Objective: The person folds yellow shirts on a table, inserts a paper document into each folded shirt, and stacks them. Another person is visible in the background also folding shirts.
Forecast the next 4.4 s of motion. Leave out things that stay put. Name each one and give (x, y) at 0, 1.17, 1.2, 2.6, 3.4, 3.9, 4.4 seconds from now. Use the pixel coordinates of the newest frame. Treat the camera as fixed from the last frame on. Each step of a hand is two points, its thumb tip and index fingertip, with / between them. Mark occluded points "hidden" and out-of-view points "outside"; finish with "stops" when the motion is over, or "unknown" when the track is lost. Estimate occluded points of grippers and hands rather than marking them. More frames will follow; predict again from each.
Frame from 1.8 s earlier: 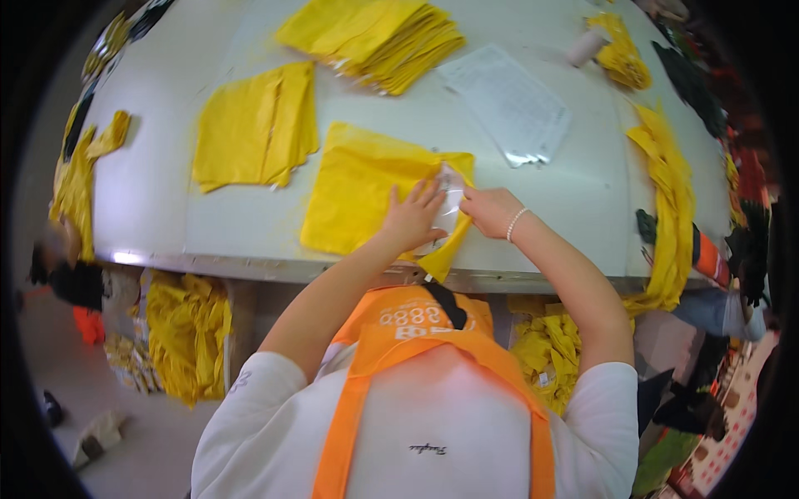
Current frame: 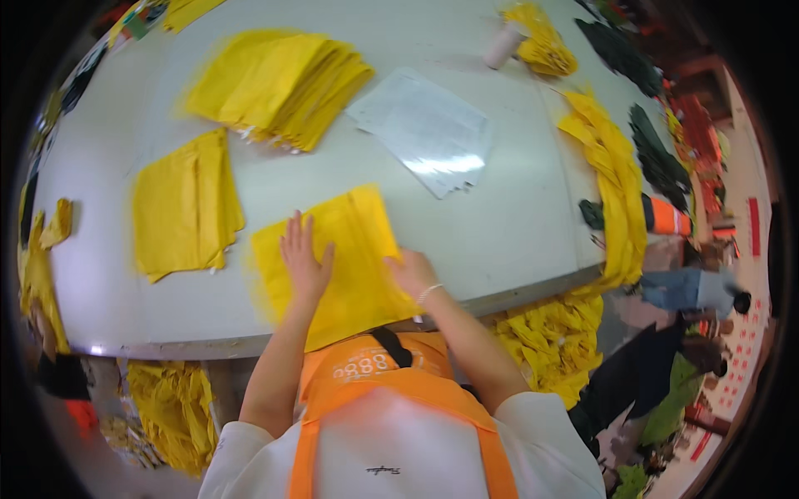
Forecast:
yellow zippered fabric pouch: (337, 264) (259, 86) stops
yellow zippered fabric pouch: (182, 206) (287, 244) (290, 244) (283, 247) (306, 245) (313, 259) (330, 280)
glossy printed document: (424, 128) (429, 125) (436, 125) (386, 241) (364, 257) (375, 255) (389, 285)
left hand: (331, 247)/(310, 219) (319, 266)/(304, 242) (318, 265)/(304, 241) (327, 259)/(325, 252) (349, 264)/(348, 255) (364, 275)/(368, 248) (402, 302)/(392, 253)
right hand: (383, 261)/(391, 254) (461, 166)/(477, 168) (462, 165)/(475, 169) (440, 259)/(435, 256) (373, 268)/(366, 260) (414, 251)/(412, 251) (414, 253)/(403, 248)

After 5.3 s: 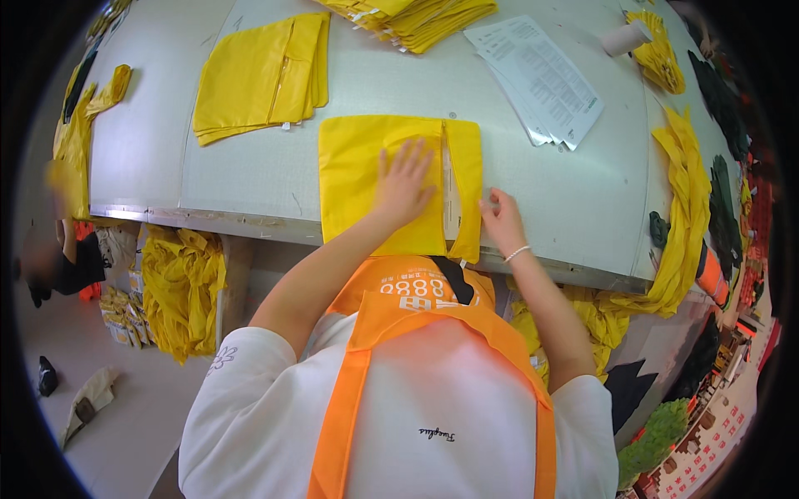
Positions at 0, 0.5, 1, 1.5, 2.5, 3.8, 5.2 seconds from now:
yellow zippered fabric pouch: (399, 187) (443, 158) outside outside stops
yellow zippered fabric pouch: (258, 77) (258, 77) (315, 101) (362, 120) (360, 125) (388, 146) (393, 176)
glossy printed document: (537, 81) (537, 81) (537, 81) (533, 87) (528, 167) (469, 175) (460, 170)
left hand: (435, 193)/(429, 153) (324, 104)/(296, 86) (393, 160)/(365, 126) (394, 159)/(380, 129) (396, 146)/(390, 142) (430, 181)/(425, 178) (448, 189)/(455, 164)
right hand: (480, 205)/(491, 195) (522, 173)/(514, 169) outside (570, 129)/(596, 138) (575, 222)/(569, 213) (471, 198)/(462, 196) (478, 170)/(490, 172)

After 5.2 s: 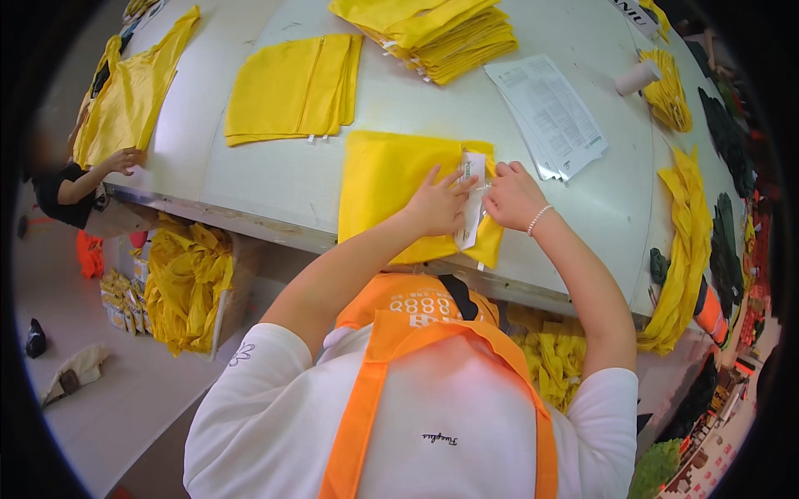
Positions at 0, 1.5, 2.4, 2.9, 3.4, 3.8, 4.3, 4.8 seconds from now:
yellow zippered fabric pouch: (409, 197) (433, 209) (430, 190) (421, 8) (412, 13) stops
yellow zippered fabric pouch: (291, 90) (291, 90) (291, 90) (303, 99) (395, 163) (397, 164) stops
glossy printed document: (549, 116) (549, 116) (549, 116) (549, 116) (546, 121) (554, 114) (577, 119) (501, 230)
left hand: (458, 216)/(467, 193) (410, 195)/(398, 160) (432, 161)/(423, 127) (371, 146)/(345, 117) (418, 214)/(411, 181) (417, 201)/(418, 185) (410, 178)/(403, 176) (436, 193)/(434, 185)
right hand: (488, 200)/(499, 203) (497, 225)/(498, 226) (502, 201)/(501, 204) (471, 19)/(466, 24) (567, 173)/(585, 180) (581, 168)/(584, 179) (605, 179)/(600, 179) (557, 268)/(551, 261)

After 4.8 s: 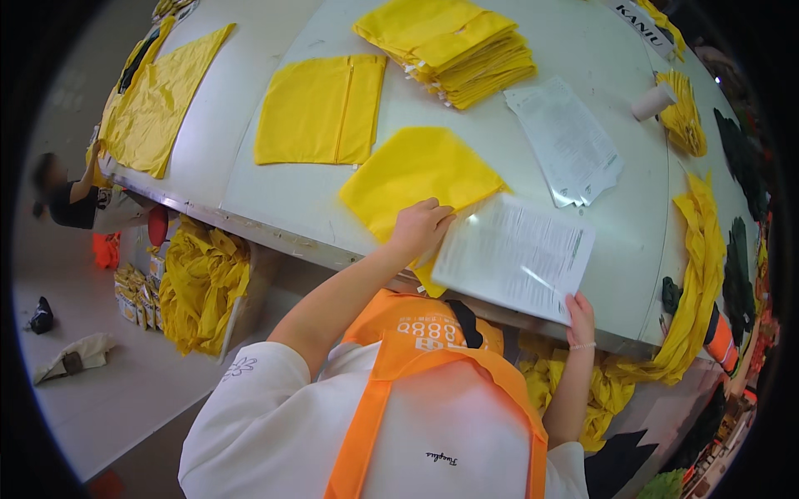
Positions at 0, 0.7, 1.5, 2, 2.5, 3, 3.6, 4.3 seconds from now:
yellow zippered fabric pouch: (418, 191) (424, 206) (426, 215) (428, 217) (432, 215) (430, 204) (427, 205) (418, 202)
glossy printed document: (514, 256) (494, 238) (490, 249) (489, 247) (491, 245) (494, 224) (488, 219) (480, 215)
left hand: (451, 217)/(450, 209) (467, 231)/(468, 211) (450, 210)/(445, 192) (388, 147)/(391, 142) (389, 155)/(384, 146) (382, 146)/(382, 140) (382, 142)/(380, 137) (475, 237)/(480, 202)
right hand: (569, 294)/(563, 287) (493, 265)/(489, 258) (485, 261)/(482, 258) (485, 255)/(481, 258) (487, 254)/(483, 257) (495, 234)/(489, 233) (484, 227)/(479, 229) (489, 228)/(483, 221)

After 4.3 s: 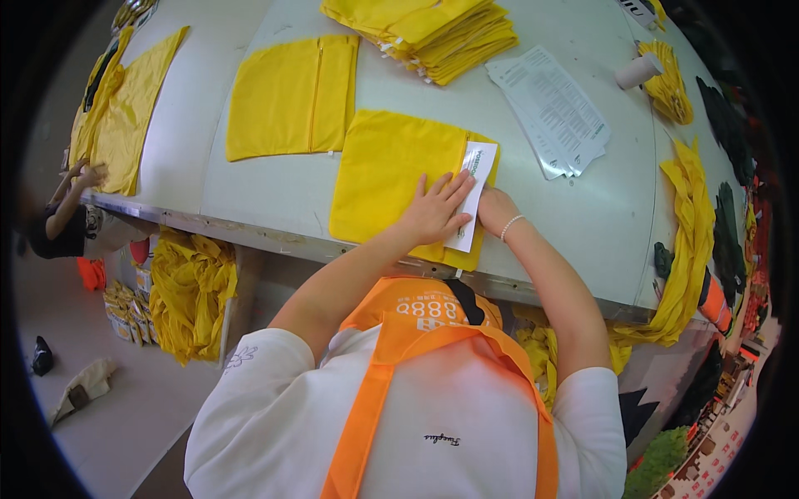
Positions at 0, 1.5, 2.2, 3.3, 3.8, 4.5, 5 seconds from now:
yellow zippered fabric pouch: (406, 185) (458, 190) (400, 11) stops
yellow zippered fabric pouch: (291, 99) (291, 99) (396, 164) (391, 162) (384, 163) (403, 194) (411, 181)
glossy printed document: (551, 110) (551, 110) (551, 110) (528, 209) (504, 219) (487, 203) (478, 213)
left hand: (467, 215)/(469, 180) (356, 122)/(330, 102) (441, 230)/(430, 193) (416, 181)/(413, 181) (419, 186)/(421, 179) (450, 200)/(449, 193) (452, 209)/(450, 205)
right hand: (480, 204)/(472, 198) (530, 199)/(527, 195) (500, 55)/(500, 58) (582, 248)/(579, 239) (565, 248)/(560, 237) (488, 234)/(486, 217) (464, 235)/(461, 222)

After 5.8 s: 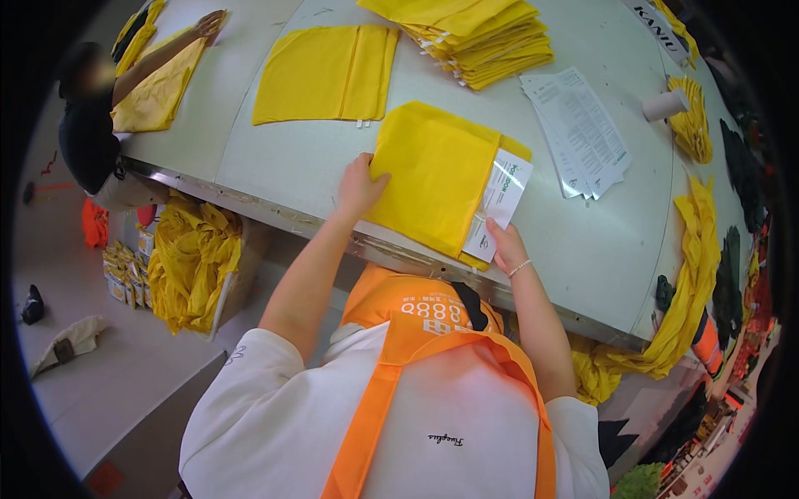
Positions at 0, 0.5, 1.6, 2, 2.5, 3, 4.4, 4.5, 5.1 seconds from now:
yellow zippered fabric pouch: (437, 181) (436, 209) (430, 204) (425, 203) (419, 199) (417, 201) (428, 192) (426, 192) (420, 194)
glossy printed document: (497, 206) (501, 233) (491, 220) (489, 225) (484, 220) (472, 243) hidden hidden hidden
left hand: (386, 172)/(373, 161) (397, 134)/(401, 132) (481, 243)/(491, 207) (478, 242)/(486, 204) (480, 246)/(489, 211) (490, 231)/(491, 195) (473, 251)/(483, 237) (476, 256)/(488, 243) (458, 220)/(464, 211)
right hand: (487, 221)/(482, 214) (493, 247)/(487, 241) (481, 254)/(475, 236) (510, 252)/(496, 226) (512, 231)/(507, 228) (508, 241)/(507, 239) (487, 251)/(501, 243) (491, 251)/(501, 247) (485, 236)/(491, 240)

